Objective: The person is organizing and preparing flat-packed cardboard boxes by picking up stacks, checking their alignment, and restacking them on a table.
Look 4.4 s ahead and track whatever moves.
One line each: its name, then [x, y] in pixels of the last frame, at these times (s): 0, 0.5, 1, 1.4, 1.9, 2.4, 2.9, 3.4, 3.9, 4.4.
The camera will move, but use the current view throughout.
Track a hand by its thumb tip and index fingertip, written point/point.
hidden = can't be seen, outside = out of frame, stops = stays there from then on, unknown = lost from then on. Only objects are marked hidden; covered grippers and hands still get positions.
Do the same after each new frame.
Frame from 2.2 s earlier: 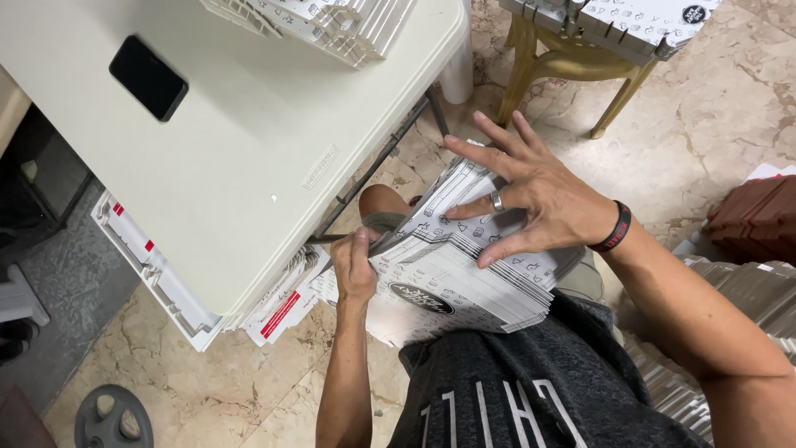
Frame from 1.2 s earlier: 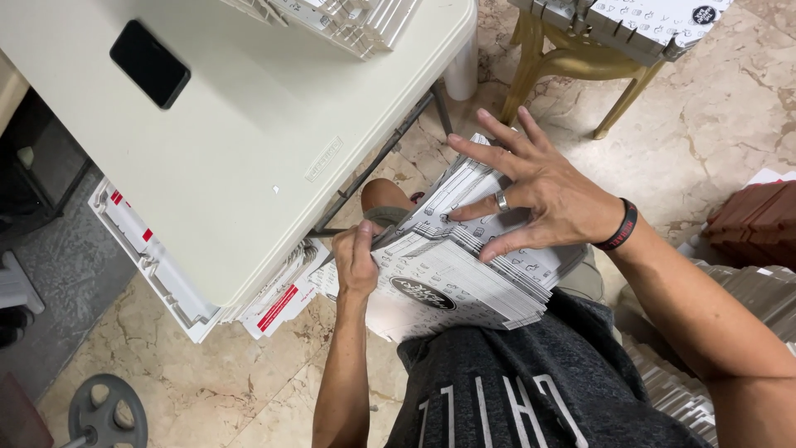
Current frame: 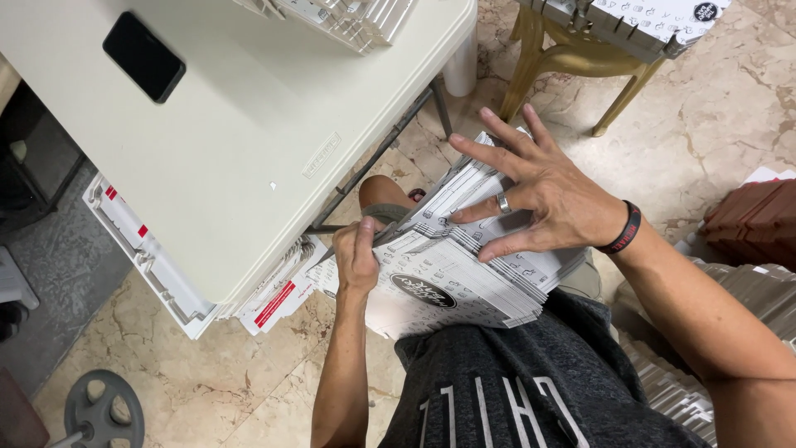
right hand: [481, 260]/[453, 221] [472, 259]/[446, 229] [473, 264]/[446, 226] [471, 248]/[454, 225] [465, 275]/[441, 228] [460, 252]/[446, 212] [461, 278]/[437, 235] [453, 252]/[437, 230] [454, 277]/[434, 240] [457, 272]/[435, 238]

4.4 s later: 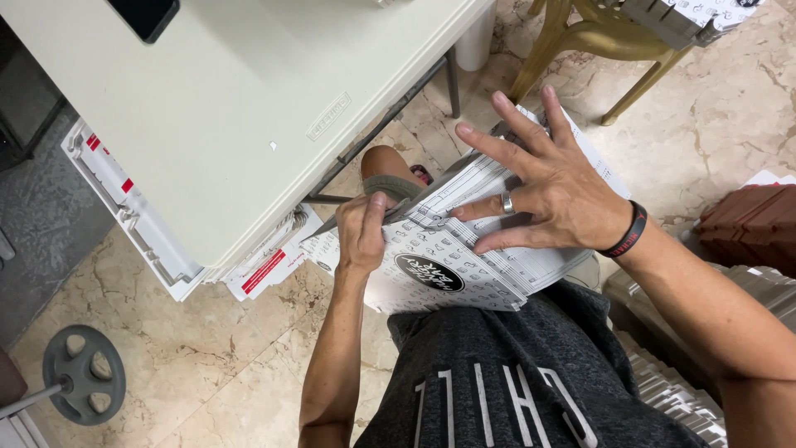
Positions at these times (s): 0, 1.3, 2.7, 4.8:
stack of white printed flat box blanks: [458, 234] [461, 234] [453, 221] [225, 143]
left hand: [376, 201]/[397, 218] [377, 202]/[399, 212] [350, 225]/[344, 236] outside
right hand: [471, 253]/[450, 215] [475, 265]/[445, 221] [563, 147]/[559, 151] unknown

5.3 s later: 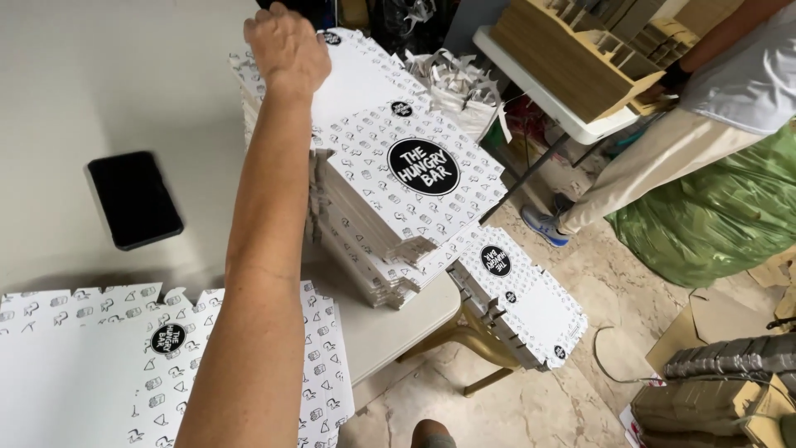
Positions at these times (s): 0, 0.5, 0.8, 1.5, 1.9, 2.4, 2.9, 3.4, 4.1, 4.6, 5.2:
thin bundle of white printed flat box blanks: [367, 124] [371, 123] [428, 136] [515, 427] outside outside outside outside outside outside outside
left hand: [321, 37]/[288, 47] [334, 1]/outside outside outside outside outside outside outside outside outside outside

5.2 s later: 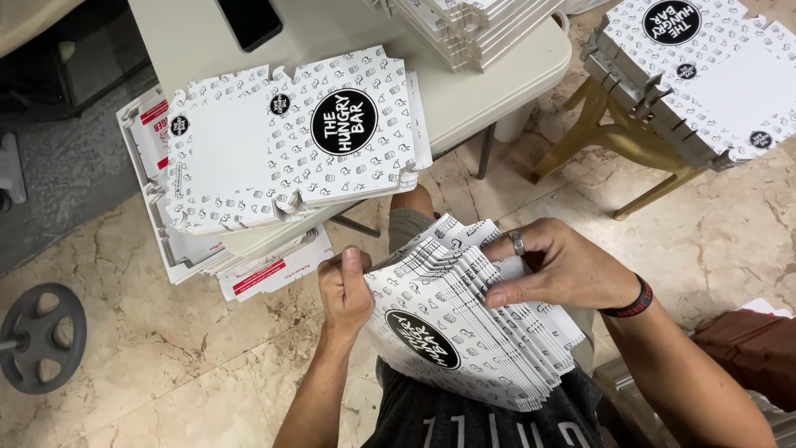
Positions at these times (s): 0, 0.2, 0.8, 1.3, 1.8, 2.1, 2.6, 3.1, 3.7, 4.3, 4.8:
stack of white printed flat box blanks: [289, 143] [289, 143] [289, 143] [289, 143] [289, 143] [289, 143] [289, 143] [279, 151] [258, 174] [256, 103] [237, 93]
thin bundle of white printed flat box blanks: [460, 317] [461, 320] [415, 295] [362, 293] [245, 199] [150, 122] [305, 138] hidden hidden hidden hidden
left hand: [348, 253]/[367, 291] [346, 255]/[365, 292] [377, 245]/[392, 254] [308, 294]/[326, 277] unknown
right hand: [492, 308]/[476, 277] [490, 306]/[473, 277] [449, 317]/[448, 279] [498, 353]/[493, 330] outside outside [452, 131]/[466, 123] [382, 161]/[401, 147] [381, 143]/[385, 100] [375, 89]/[372, 0] [377, 54]/outside

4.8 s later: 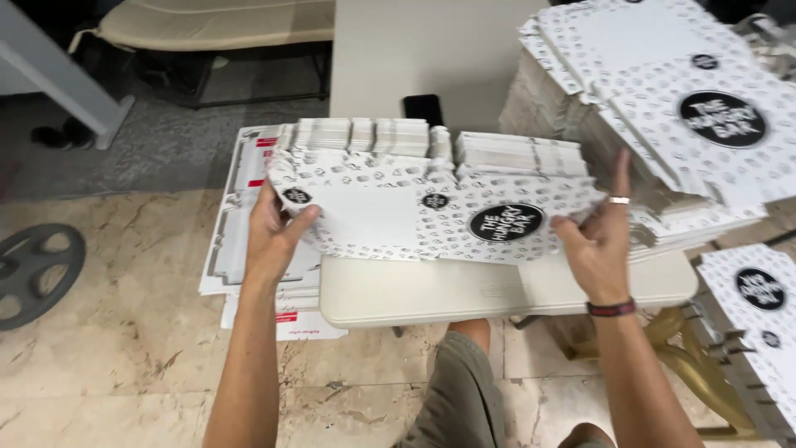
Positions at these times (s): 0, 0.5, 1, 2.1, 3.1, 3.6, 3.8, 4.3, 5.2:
stack of white printed flat box blanks: [435, 197] [427, 198] [445, 208] [436, 202] [636, 436] outside outside outside [795, 339]
left hand: [322, 207]/[289, 165] [320, 211]/[294, 167] [320, 224]/[301, 184] [319, 217]/[301, 177] [511, 388]/[494, 342] outside/[789, 262] [784, 253]/[770, 244] outside/[750, 244] outside
right hand: [559, 221]/[617, 156] [556, 220]/[591, 180] [563, 236]/[610, 180] [559, 242]/[558, 235] outside outside outside outside outside/[791, 414]

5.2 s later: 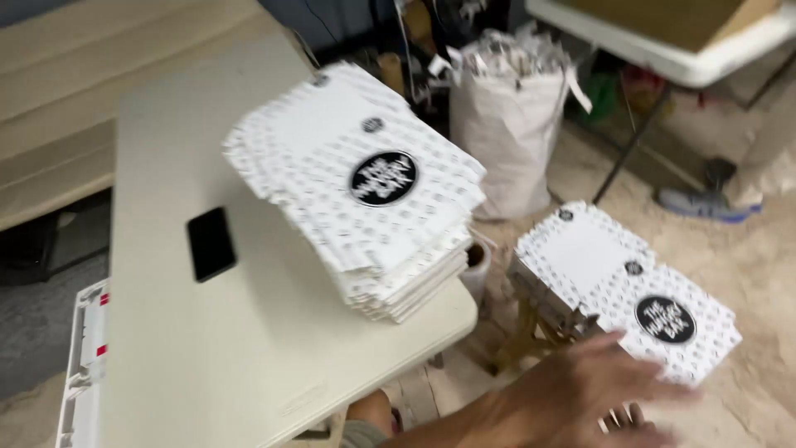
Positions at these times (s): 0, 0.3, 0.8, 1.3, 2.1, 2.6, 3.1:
bundle of white Hungry Bar box blanks: [358, 156] [358, 156] [389, 147] [397, 156] [377, 162] [363, 128] [252, 221]
left hand: [661, 443]/[697, 389] [300, 296]/[267, 254] [264, 98]/[265, 107] [281, 74]/[259, 72] [323, 64]/[302, 98] unknown
right hand: [652, 388]/[627, 371] [535, 203]/[540, 177] [431, 160]/[452, 164] [464, 125]/[473, 132] [444, 195]/[473, 159] [447, 202]/[511, 154] [282, 284]/[273, 169]

